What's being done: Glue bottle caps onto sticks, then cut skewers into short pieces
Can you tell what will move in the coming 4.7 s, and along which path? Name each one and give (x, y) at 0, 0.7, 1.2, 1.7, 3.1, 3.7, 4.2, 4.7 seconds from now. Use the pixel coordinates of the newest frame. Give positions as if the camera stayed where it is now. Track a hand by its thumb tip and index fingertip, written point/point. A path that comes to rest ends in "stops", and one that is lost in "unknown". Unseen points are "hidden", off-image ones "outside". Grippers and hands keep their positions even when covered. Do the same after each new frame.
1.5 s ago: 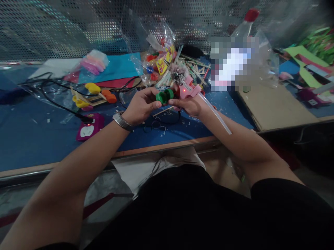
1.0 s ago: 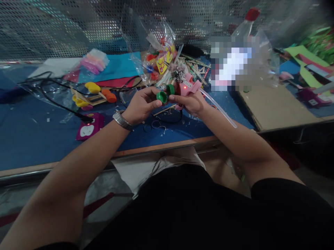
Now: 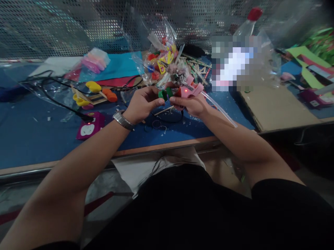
left hand: (165, 103)/(160, 98) (167, 103)/(161, 99) (167, 105)/(163, 99) (167, 108)/(162, 85) (166, 105)/(161, 87) (166, 106)/(162, 88) (166, 104)/(163, 88) (167, 102)/(165, 87)
right hand: (167, 99)/(169, 92) (164, 106)/(166, 91) (163, 106)/(167, 91) (165, 100)/(169, 89) (165, 99)/(172, 97) stops

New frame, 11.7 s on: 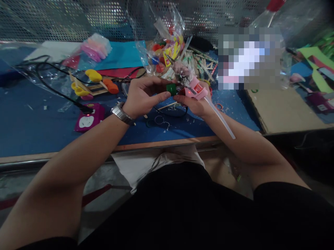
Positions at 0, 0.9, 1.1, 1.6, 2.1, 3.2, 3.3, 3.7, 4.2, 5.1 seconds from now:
green bottle cap: (170, 90) (170, 89) (169, 90) (170, 89) (170, 90) (170, 89) (170, 90) (166, 84) (167, 87) (167, 91)
left hand: (171, 99)/(171, 83) (172, 99)/(169, 84) (172, 100)/(170, 85) (172, 98)/(171, 84) (173, 98)/(172, 86) (170, 99)/(171, 81) (171, 101)/(172, 83) (168, 97)/(161, 82) (172, 100)/(161, 86) (172, 102)/(162, 90)
right hand: (169, 98)/(181, 95) (168, 95)/(181, 95) (169, 97)/(186, 98) (169, 95)/(185, 99) (170, 97)/(185, 99) (173, 88)/(182, 96) (172, 88)/(182, 97) (170, 93)/(178, 90) (174, 89)/(181, 90) (173, 87)/(181, 90)

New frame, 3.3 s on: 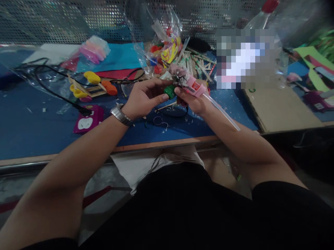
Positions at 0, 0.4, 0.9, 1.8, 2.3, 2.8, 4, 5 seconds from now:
green bottle cap: (168, 91) (164, 85) (166, 88) (165, 92) (165, 90) (165, 92) (168, 96) (167, 96)
green bottle cap: (172, 92) (169, 86) (170, 89) (170, 92) (169, 91) (169, 92) (170, 96) (169, 96)
left hand: (169, 102)/(170, 85) (166, 98)/(159, 83) (170, 101)/(159, 87) (170, 103)/(160, 91) (170, 103)/(160, 89) (171, 104)/(167, 87) (171, 99)/(174, 91) (170, 98)/(167, 90)
right hand: (170, 89)/(180, 97) (168, 94)/(176, 91) (172, 90)/(179, 91) (171, 88)/(179, 91) (170, 92)/(179, 90) (170, 93)/(177, 94) (171, 94)/(176, 90) (172, 96)/(175, 90)

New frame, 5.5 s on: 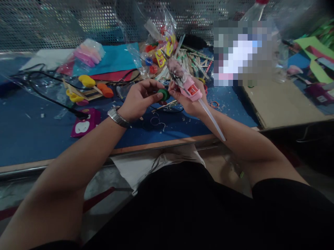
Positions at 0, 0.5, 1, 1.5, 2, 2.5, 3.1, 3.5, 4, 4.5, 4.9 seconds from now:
green bottle cap: (163, 94) (161, 91) (163, 93) (163, 91) (164, 95) (165, 91) (163, 94) (164, 96) (163, 93) (145, 85) (145, 91)
green bottle cap: (165, 94) (164, 91) (166, 93) (166, 91) (166, 95) (167, 91) (166, 94) (167, 96) (166, 93) (149, 86) (148, 92)
pink hot glue gun: (187, 83) (190, 77) (188, 83) (185, 83) (184, 84) (185, 81) (181, 87) (176, 90) (176, 89) (189, 76) (190, 74)
left hand: (164, 96)/(163, 89) (161, 93)/(159, 83) (164, 99)/(158, 88) (166, 105)/(163, 86) (168, 106)/(166, 90) (168, 105)/(161, 81) (165, 96)/(165, 90) (164, 98)/(164, 93) (166, 98)/(164, 94) (150, 94)/(148, 83) (148, 98)/(148, 86)
right hand: (167, 93)/(172, 91) (171, 84)/(176, 83) (167, 93)/(172, 90) (164, 95)/(171, 90) (163, 94)/(171, 90) (164, 92)/(172, 88) (162, 105)/(168, 88) (162, 108)/(168, 94) (161, 105)/(166, 89) (176, 75)/(173, 85) (174, 72)/(172, 78)

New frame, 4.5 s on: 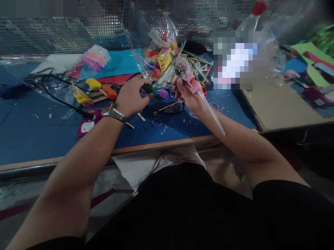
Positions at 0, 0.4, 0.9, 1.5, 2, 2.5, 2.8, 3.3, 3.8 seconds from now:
green bottle cap: (148, 88) (147, 94) (148, 93) (153, 92) (153, 95) stops
green bottle cap: (151, 89) (150, 95) (151, 93) (156, 91) (158, 95) stops
pink hot glue gun: (189, 80) (190, 78) (195, 73) (182, 66) (177, 77) stops
left hand: (152, 96)/(150, 85) (150, 100)/(150, 89) (151, 99)/(151, 90) (155, 99)/(155, 83) (159, 103)/(160, 88) stops
right hand: (177, 78)/(174, 88) (175, 76)/(173, 81) (183, 72)/(175, 72) (164, 73)/(167, 74) (164, 87)/(166, 85) (162, 88)/(163, 87) (162, 89)/(165, 88) (168, 88)/(169, 84) (166, 88)/(167, 85)

